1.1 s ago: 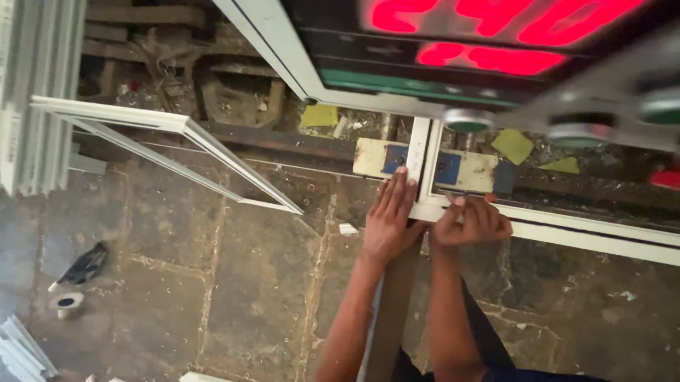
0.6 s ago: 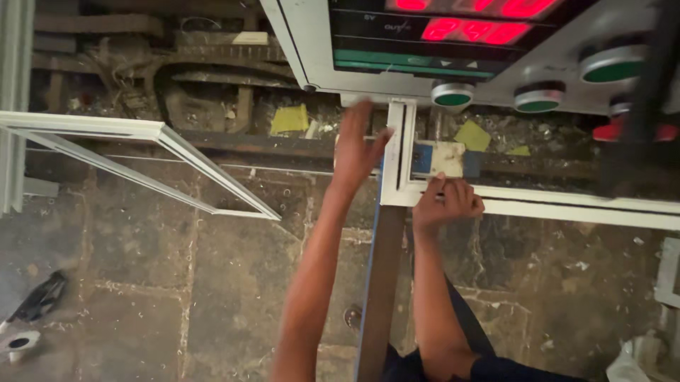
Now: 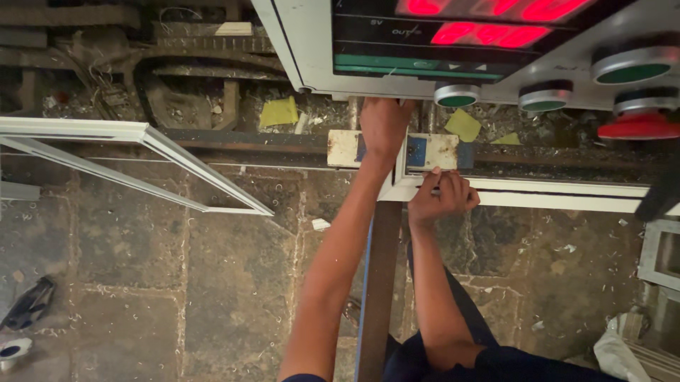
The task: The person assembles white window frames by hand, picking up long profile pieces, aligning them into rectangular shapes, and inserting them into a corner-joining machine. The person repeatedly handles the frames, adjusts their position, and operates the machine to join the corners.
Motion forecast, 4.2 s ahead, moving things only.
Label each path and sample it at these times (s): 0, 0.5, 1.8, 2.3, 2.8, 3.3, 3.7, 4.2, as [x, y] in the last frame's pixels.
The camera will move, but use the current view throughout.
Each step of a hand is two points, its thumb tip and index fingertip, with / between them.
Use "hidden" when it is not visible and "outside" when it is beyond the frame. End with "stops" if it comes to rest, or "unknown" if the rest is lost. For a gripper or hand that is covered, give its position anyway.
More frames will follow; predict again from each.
white window frame with black seal: [590, 197] [590, 196] [583, 198] [582, 195] [571, 196] [608, 198] [625, 199] [642, 200]
left hand: [411, 95]/[399, 92] [413, 99]/[386, 91] [466, 183]/[496, 152] [393, 295]/[352, 263] [381, 305]/[347, 285] [399, 337]/[367, 324] [545, 308]/[536, 283] [665, 300]/[650, 282]
right hand: [441, 167]/[427, 179] [439, 164]/[426, 178] [425, 178]/[415, 190] [434, 167]/[422, 183] [431, 172]/[443, 180] [398, 172]/[401, 180] [539, 225]/[538, 210] unknown

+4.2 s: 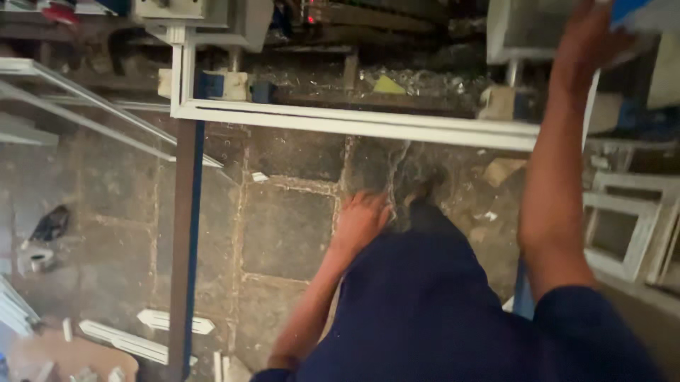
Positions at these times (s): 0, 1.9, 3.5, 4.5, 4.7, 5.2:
white window frame with black seal: [372, 124] [318, 129] hidden [404, 128] [403, 131] [363, 131]
left hand: [389, 209]/[385, 195] [447, 194]/[452, 184] [439, 195]/[441, 191] [601, 89]/[642, 55] [596, 73]/[616, 39] [519, 94]/[522, 80]

